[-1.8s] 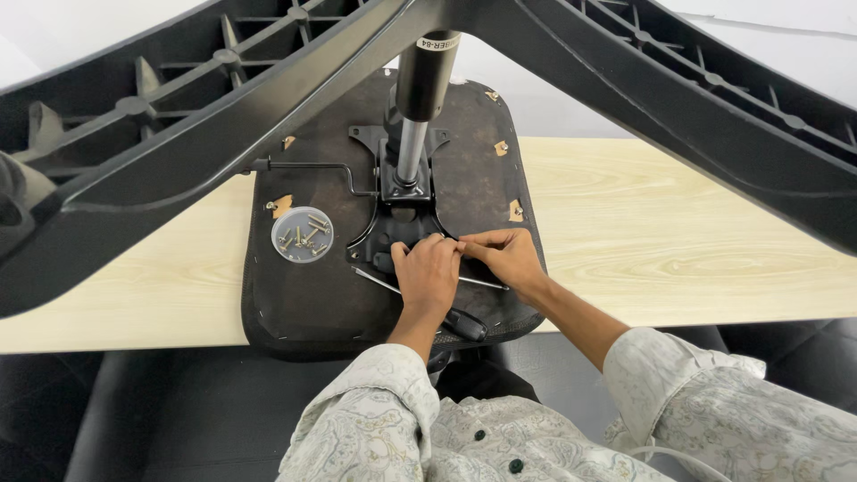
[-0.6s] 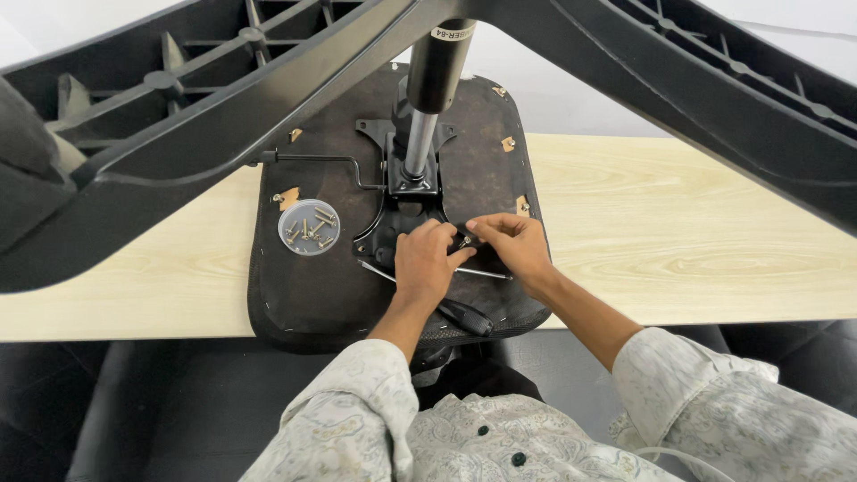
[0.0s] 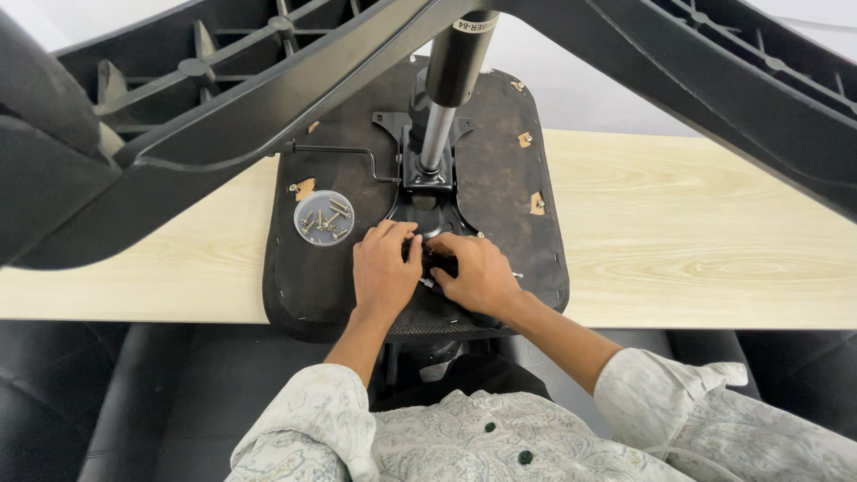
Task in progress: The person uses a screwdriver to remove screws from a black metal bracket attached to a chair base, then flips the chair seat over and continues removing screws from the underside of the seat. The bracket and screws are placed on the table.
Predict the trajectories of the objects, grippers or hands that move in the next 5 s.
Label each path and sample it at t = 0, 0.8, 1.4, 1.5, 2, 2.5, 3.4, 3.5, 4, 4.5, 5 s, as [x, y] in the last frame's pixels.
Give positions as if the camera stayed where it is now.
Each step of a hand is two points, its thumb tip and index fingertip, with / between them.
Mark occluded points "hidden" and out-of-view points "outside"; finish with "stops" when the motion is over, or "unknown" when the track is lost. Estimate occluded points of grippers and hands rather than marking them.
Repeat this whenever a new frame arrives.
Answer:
black-handled Phillips screwdriver: [449, 268] [511, 222] [558, 198] [558, 196] [547, 209] [528, 204] [524, 261] stops
left hand: [419, 239]/[414, 225] [450, 252]/[452, 228] [486, 244]/[486, 235] [486, 244]/[484, 237] [481, 252]/[478, 240] [479, 257]/[478, 243] [480, 255]/[487, 245] stops
right hand: [435, 273]/[430, 246] [519, 204]/[522, 200] [567, 189]/[597, 180] [562, 190]/[594, 179] [531, 207]/[563, 184] [512, 209]/[523, 185] [496, 244]/[494, 251] [491, 247]/[494, 257] [483, 253]/[487, 257] [484, 250]/[488, 255] [489, 249]/[489, 250]

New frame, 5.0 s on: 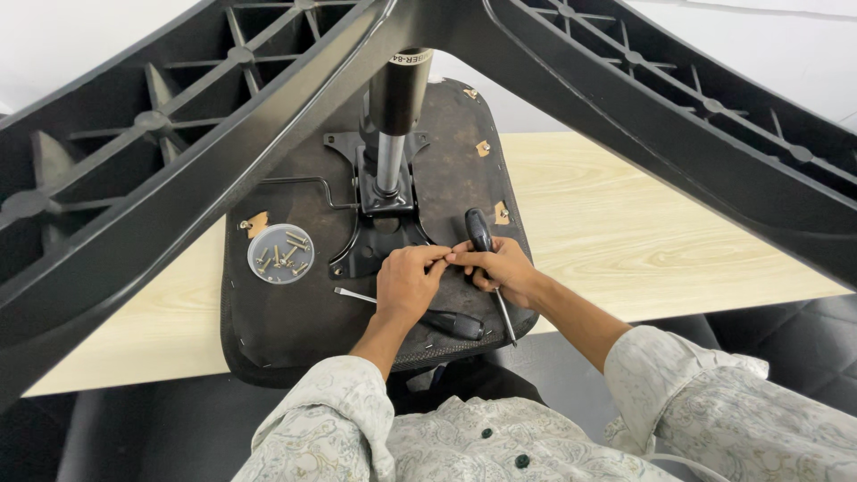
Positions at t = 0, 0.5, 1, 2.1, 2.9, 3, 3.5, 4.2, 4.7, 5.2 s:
black-handled Phillips screwdriver: [489, 264] [486, 263] [488, 262] [491, 264] [484, 258] [475, 257] [419, 242] [329, 259] [405, 242] [450, 231]
small metal screw: [447, 256] [446, 252] [446, 251] [444, 252] [436, 245] [430, 241] [367, 240] [268, 243] hidden hidden
left hand: [446, 259]/[448, 253] [445, 262]/[452, 247] [448, 254]/[441, 248] [447, 255]/[445, 245] [429, 237]/[428, 230] [424, 236]/[423, 230] [356, 242]/[359, 238] [259, 252]/[270, 248] [297, 252]/[308, 250] [369, 276]/[361, 265]
right hand: [455, 258]/[456, 259] [452, 254]/[454, 256] [451, 251]/[456, 253] [461, 245]/[459, 250] [455, 239]/[452, 239] [443, 238]/[441, 242] [381, 233]/[387, 232] [308, 223]/[290, 231] [385, 229]/[378, 224] [437, 228]/[452, 200]

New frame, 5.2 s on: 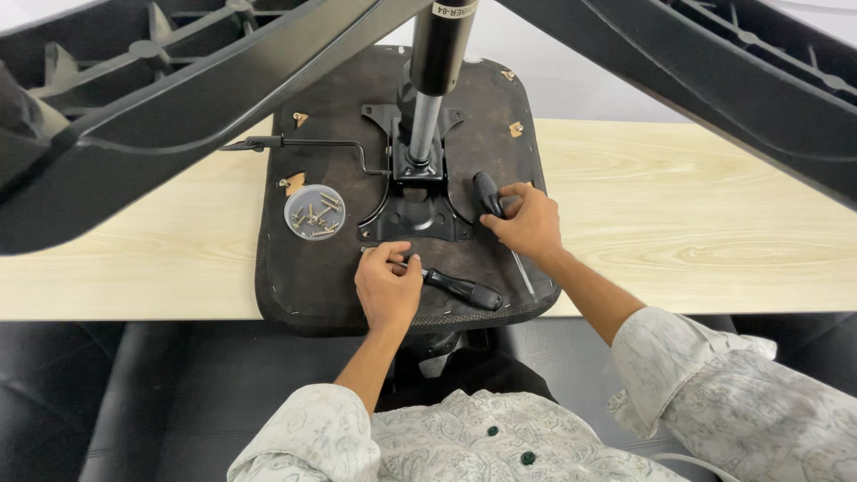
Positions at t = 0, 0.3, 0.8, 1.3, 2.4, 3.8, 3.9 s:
black-handled Phillips screwdriver: [502, 225] [493, 223] [490, 206] stops
wheeled chair base with column and black bracket: [442, 54] [442, 54] [442, 54] [470, 56] outside outside [765, 9]
left hand: [416, 260]/[409, 249] [424, 265]/[418, 251] [441, 203]/[425, 177] [458, 134]/[442, 113] [496, 33]/[475, 33] [699, 108]/[673, 105] [697, 114]/[672, 109]
right hand: [487, 222]/[504, 198] [479, 218]/[496, 200] [437, 143]/[473, 89] [419, 69]/[448, 47] outside [693, 22]/[723, 16] [695, 28]/[721, 23]

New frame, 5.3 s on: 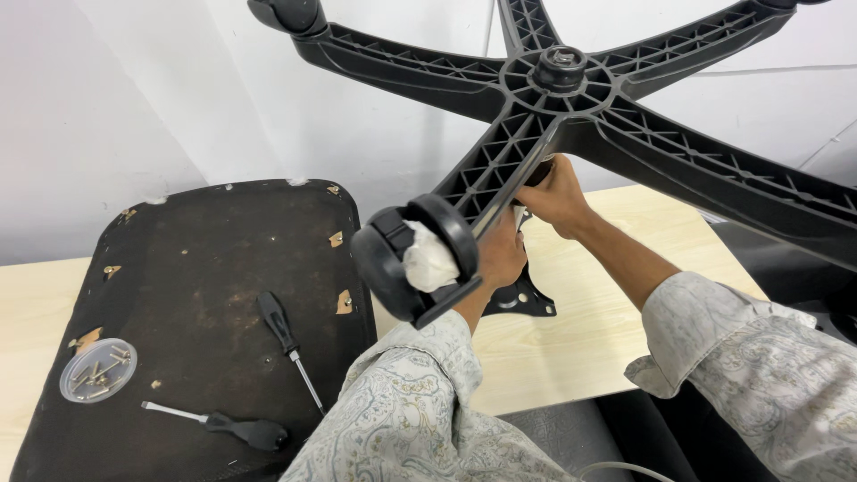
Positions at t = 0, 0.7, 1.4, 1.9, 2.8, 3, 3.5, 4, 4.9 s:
black-handled Phillips screwdriver: [289, 347] [289, 347] [295, 412] [272, 384] [268, 370] [269, 368] [268, 372] [251, 384] [275, 355]
black-handled flathead screwdriver: [216, 422] [216, 422] [216, 422] [216, 422] [216, 422] [216, 422] [216, 422] [227, 453] [169, 353]
clear round dish of screws: [98, 371] [98, 371] [98, 371] [98, 371] [214, 351] [239, 330] [250, 319] [208, 344] [208, 344]
wheeled chair base with column and black bracket: [538, 171] [544, 224] [525, 220] stops
left hand: [520, 230]/[508, 193] [510, 270]/[506, 228] [346, 333]/[343, 295] [248, 370]/[232, 350] [288, 357]/[228, 318] [308, 339]/[253, 292] [317, 326]/[250, 278] [300, 423]/[297, 389] [235, 327]/[232, 337]
right hand: [506, 191]/[508, 183] [521, 233]/[546, 222] [352, 330]/[370, 307] [351, 349]/[370, 318] [353, 347]/[366, 325] [353, 347]/[366, 325] [353, 345]/[368, 320] [354, 330]/[361, 319] [359, 298]/[362, 297]

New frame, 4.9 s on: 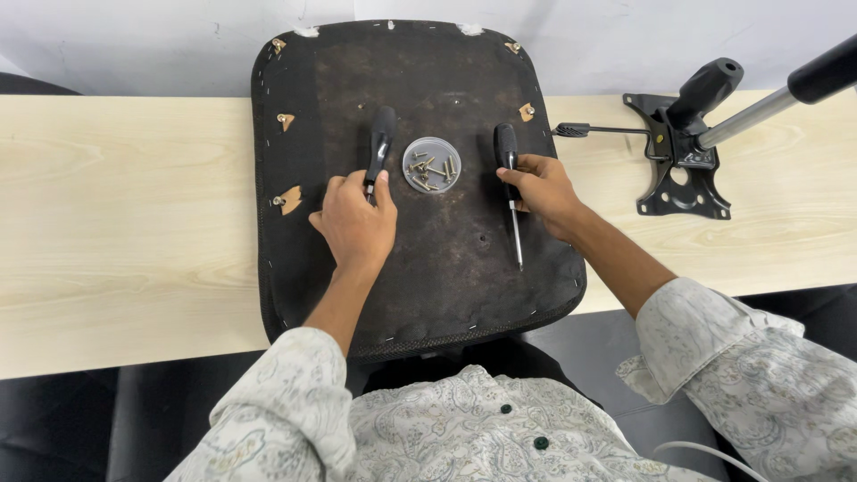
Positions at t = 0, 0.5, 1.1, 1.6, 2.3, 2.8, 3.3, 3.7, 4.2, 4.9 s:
black-handled Phillips screwdriver: [512, 190] [487, 197] [484, 199] [563, 209] [554, 239] [509, 259] [475, 152] [463, 148] [442, 167] [407, 222]
black-handled flathead screwdriver: [371, 178] [378, 172] [369, 177] [267, 145] stops
left hand: [383, 178]/[374, 189] [391, 181]/[357, 169] [372, 201]/[335, 182] [322, 241]/[290, 226] [291, 240]/[254, 216] [319, 255]/[262, 242] [450, 292]/[332, 279] [464, 326]/[369, 260] [385, 348]/[313, 250] [236, 369]/[239, 236]
right hand: [501, 170]/[498, 171] [472, 193]/[494, 173] [476, 194]/[483, 182] [531, 194]/[548, 206] [518, 226]/[538, 236] [464, 252]/[485, 262] [442, 163]/[467, 159] [437, 166]/[463, 148] [416, 180]/[455, 148] [392, 241]/[421, 225]

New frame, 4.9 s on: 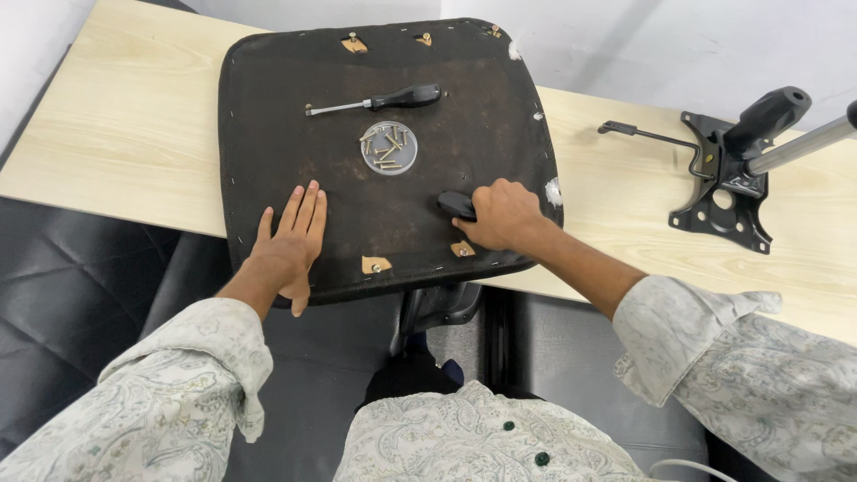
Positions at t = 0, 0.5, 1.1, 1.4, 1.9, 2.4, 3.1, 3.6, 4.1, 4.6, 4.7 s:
black-handled Phillips screwdriver: [474, 212] [498, 154] [511, 166] [494, 196] [478, 224] [469, 240] [426, 282] [472, 200] [527, 187] stops
left hand: [295, 312]/[322, 194] [407, 237]/[342, 208] [415, 234]/[337, 220] [378, 229]/[309, 194] [356, 189]/[317, 138] [371, 156]/[347, 121] [372, 128]/[388, 108] [385, 135]/[384, 99] [382, 132]/[377, 95] [383, 130]/[377, 93] [386, 125]/[376, 95]
right hand: [457, 226]/[486, 217] [479, 164]/[503, 160] [486, 182]/[515, 162] [470, 209]/[508, 191] [458, 233]/[495, 233] [452, 249]/[485, 244] [407, 295]/[429, 282] [445, 202]/[473, 217] [510, 185]/[534, 151] stops

